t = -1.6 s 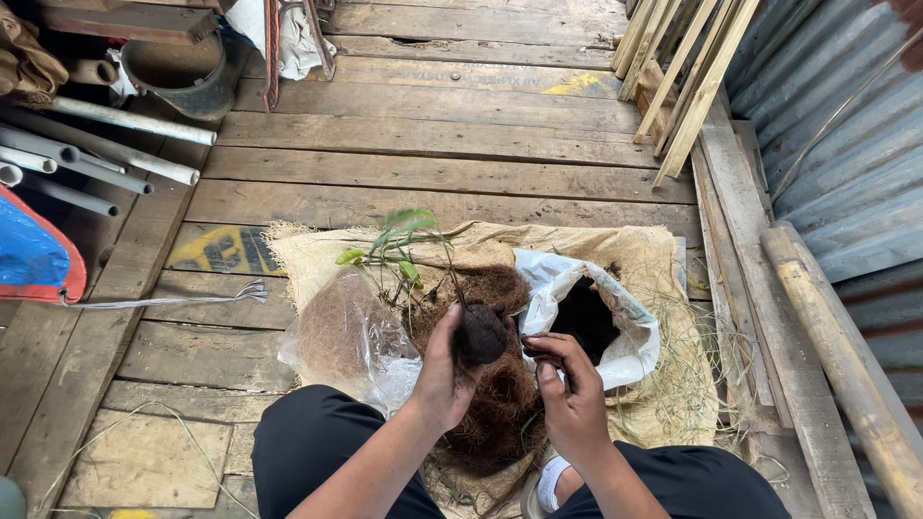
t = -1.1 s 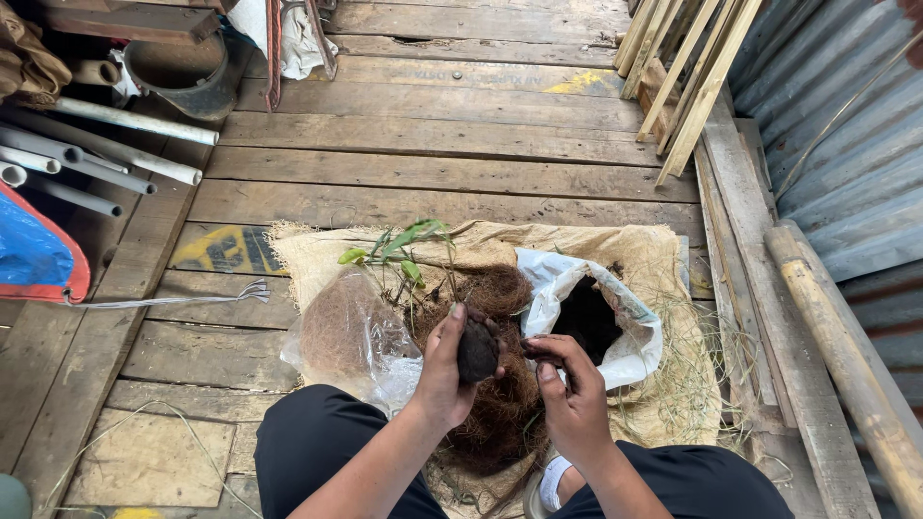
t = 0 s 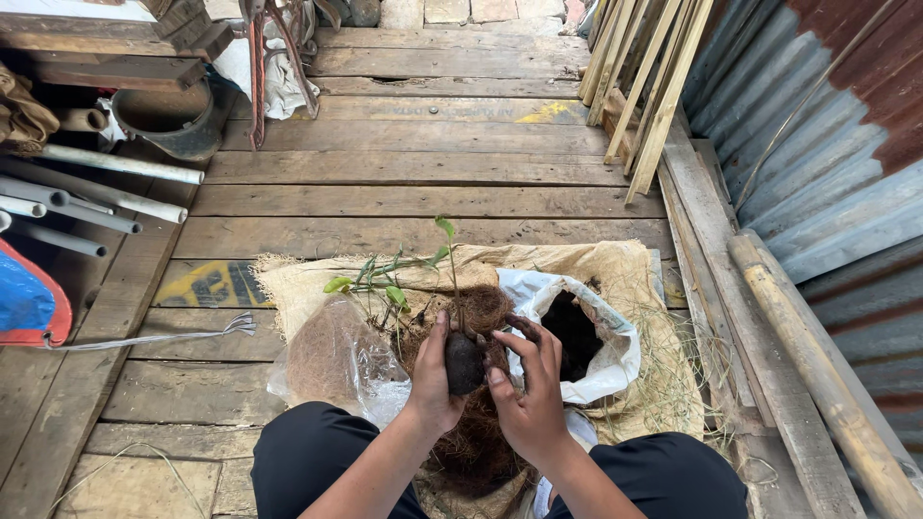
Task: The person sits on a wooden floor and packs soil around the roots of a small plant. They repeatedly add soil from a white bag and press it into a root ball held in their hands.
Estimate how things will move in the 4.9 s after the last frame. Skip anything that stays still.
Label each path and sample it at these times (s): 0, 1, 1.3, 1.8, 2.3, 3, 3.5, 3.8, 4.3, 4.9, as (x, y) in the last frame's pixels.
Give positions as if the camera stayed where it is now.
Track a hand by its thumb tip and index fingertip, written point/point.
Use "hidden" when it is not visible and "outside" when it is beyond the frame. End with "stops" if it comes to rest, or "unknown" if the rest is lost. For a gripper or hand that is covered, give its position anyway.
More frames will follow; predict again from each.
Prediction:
small plant with soil root ball: (464, 360) (522, 356) (534, 360) (517, 358) (532, 369) (527, 368) (536, 363) (530, 370) (533, 371) (523, 377)
left hand: (439, 314)/(467, 328) (478, 365)/(492, 309) (524, 396)/(510, 338) (525, 390)/(511, 339) (534, 416)/(523, 342) (535, 407)/(511, 338) (538, 410)/(518, 341) (536, 414)/(512, 343) (536, 416)/(514, 344) (526, 413)/(511, 349)
right hand: (494, 368)/(501, 334) (520, 349)/(520, 327) (534, 351)/(528, 334) (538, 347)/(518, 328) (524, 356)/(521, 338) (538, 357)/(521, 334) (525, 355)/(531, 334) (535, 363)/(523, 339) (519, 366)/(524, 340) (508, 374)/(511, 347)

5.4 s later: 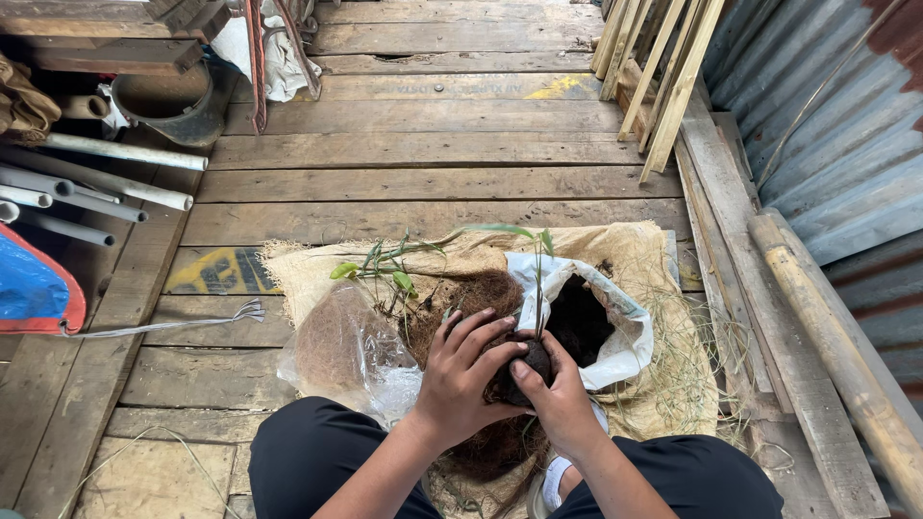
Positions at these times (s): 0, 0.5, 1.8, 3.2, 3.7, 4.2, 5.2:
small plant with soil root ball: (525, 369) (523, 370) (527, 376) (513, 364) (522, 368) (523, 363) (539, 344)
left hand: (531, 412)/(519, 347) (531, 408)/(518, 346) (533, 413)/(516, 353) (529, 399)/(520, 343) (524, 396)/(518, 352) (525, 400)/(519, 347) (544, 424)/(514, 325)
right hand: (515, 362)/(511, 339) (550, 347)/(516, 336) (520, 374)/(513, 343) (524, 364)/(514, 330) (513, 381)/(515, 343) (526, 367)/(514, 340) (535, 347)/(531, 322)

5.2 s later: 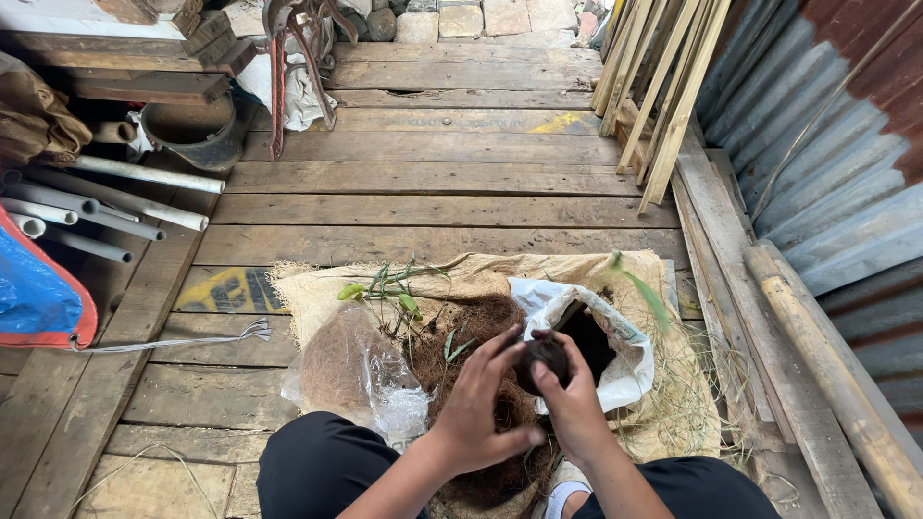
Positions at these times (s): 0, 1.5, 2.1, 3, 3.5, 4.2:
small plant with soil root ball: (544, 362) (466, 359) (471, 352) (465, 331) (454, 341) (451, 351)
left hand: (547, 439)/(519, 341) (465, 327)/(471, 330) (455, 324)/(465, 328) (444, 315)/(458, 315) (431, 325)/(448, 318) (426, 332)/(448, 326)
right hand: (540, 364)/(536, 341) (545, 364)/(520, 355) (609, 283)/(595, 276) (567, 355)/(583, 332) (573, 337)/(585, 315) (567, 363)/(562, 351)

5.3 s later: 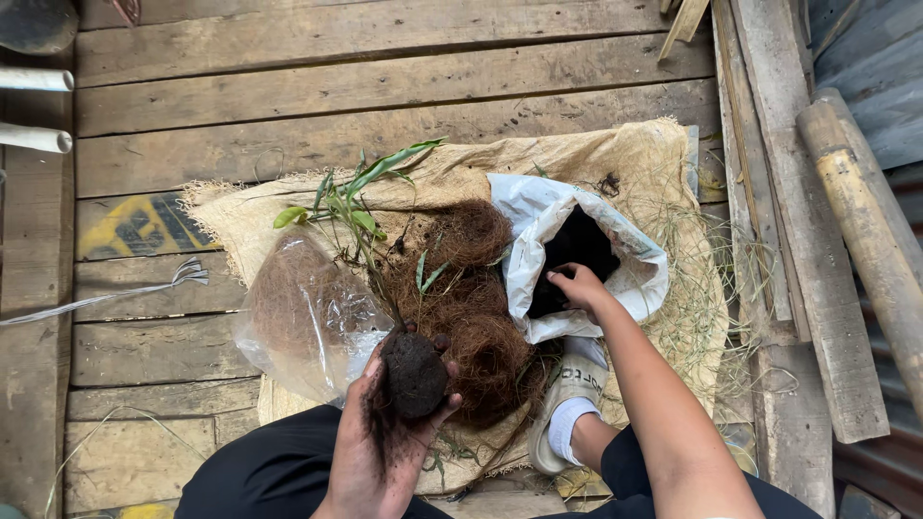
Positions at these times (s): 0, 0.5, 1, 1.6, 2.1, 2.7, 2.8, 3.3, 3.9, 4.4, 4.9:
handful of dark soil: hidden (569, 274) (601, 253) (589, 269) (593, 267) (596, 261) (598, 261) (611, 257) (614, 255) (616, 255) (616, 269)
left hand: (371, 361)/(407, 333) (358, 367)/(403, 346) (378, 371)/(410, 354) (395, 369)/(433, 354) (390, 368)/(425, 351) (388, 369)/(420, 348) (391, 370)/(421, 345) stops
right hand: (546, 273)/(550, 273) (578, 256)/(565, 257) (588, 260)/(588, 242) (579, 284)/(580, 248) (589, 283)/(594, 254) (584, 277)/(586, 243) (588, 277)/(591, 246) (599, 272)/(607, 250) (603, 267)/(612, 248) (607, 262)/(600, 251) (611, 279)/(589, 258)

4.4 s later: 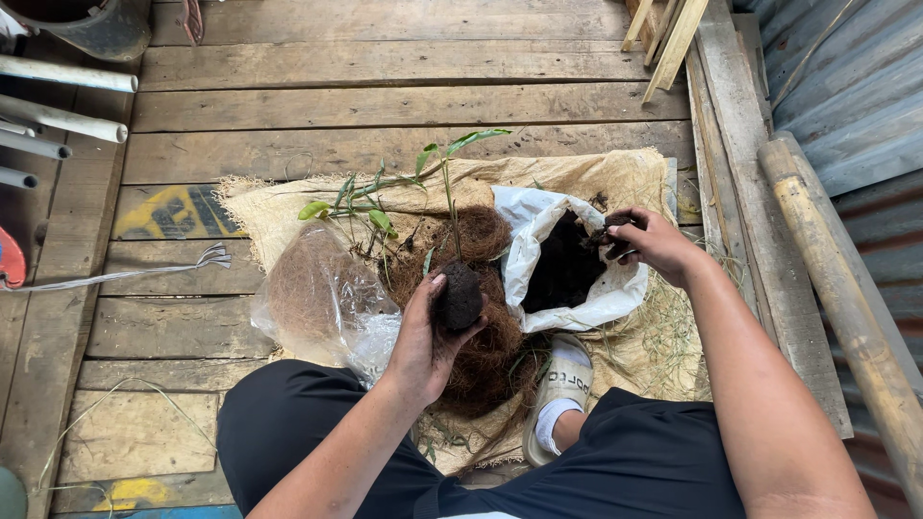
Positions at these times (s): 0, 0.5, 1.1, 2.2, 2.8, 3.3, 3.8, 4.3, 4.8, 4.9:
small plant with soil root ball: (457, 296) (457, 295) (457, 293) (458, 294) (455, 293) (452, 289) (458, 295) (469, 306) stops
handful of dark soil: (620, 228) (619, 240) (620, 244) (618, 231) (622, 208) (636, 204) (637, 192) (656, 181) (594, 224) (598, 223)
left hand: (436, 275)/(456, 276) (435, 275)/(456, 272) (434, 275)/(455, 271) (436, 276)/(458, 271) (430, 275)/(459, 276) (427, 265)/(455, 276) (421, 274)/(457, 265) (461, 294)/(488, 276) (442, 292)/(489, 280) (439, 279)/(484, 282)
right hand: (612, 232)/(606, 226) (615, 247)/(596, 232) (616, 246)/(612, 194) (607, 228)/(600, 229) (635, 188)/(614, 195) (631, 190)/(626, 186) (629, 185)/(629, 174) (651, 190)/(654, 155) (592, 233)/(592, 191) (595, 229)/(594, 190)

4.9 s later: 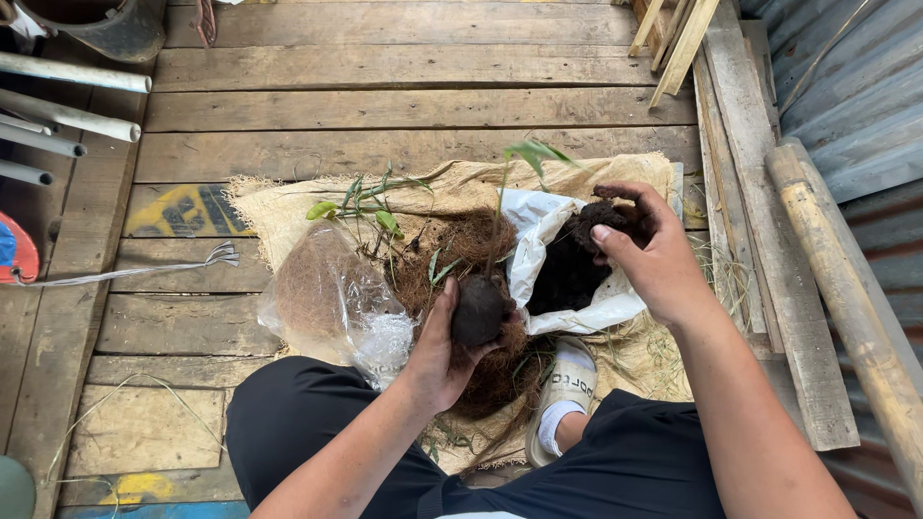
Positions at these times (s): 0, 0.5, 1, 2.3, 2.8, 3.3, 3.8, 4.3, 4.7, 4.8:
small plant with soil root ball: (477, 310) (472, 309) (461, 308) (464, 305) (484, 309) (507, 315) (511, 313) (513, 318) (505, 313) (507, 313)
handful of dark soil: (603, 228) (550, 253) hidden hidden hidden hidden hidden hidden hidden hidden
left hand: (444, 282)/(488, 286) (449, 279)/(482, 278) (432, 289)/(453, 268) (447, 288)/(437, 273) (466, 300)/(460, 253) (492, 331)/(475, 253) (515, 335)/(501, 269) (516, 339)/(508, 275) (496, 318)/(504, 278) (498, 319)/(505, 279)
right hand: (599, 234)/(599, 195) (544, 268)/(541, 228) (484, 321)/(473, 290) (522, 374)/(506, 293) (499, 328)/(500, 277) (543, 301)/(512, 284) (543, 305)/(510, 284) (532, 315)/(513, 290) (533, 308)/(512, 286) (533, 305)/(512, 284)

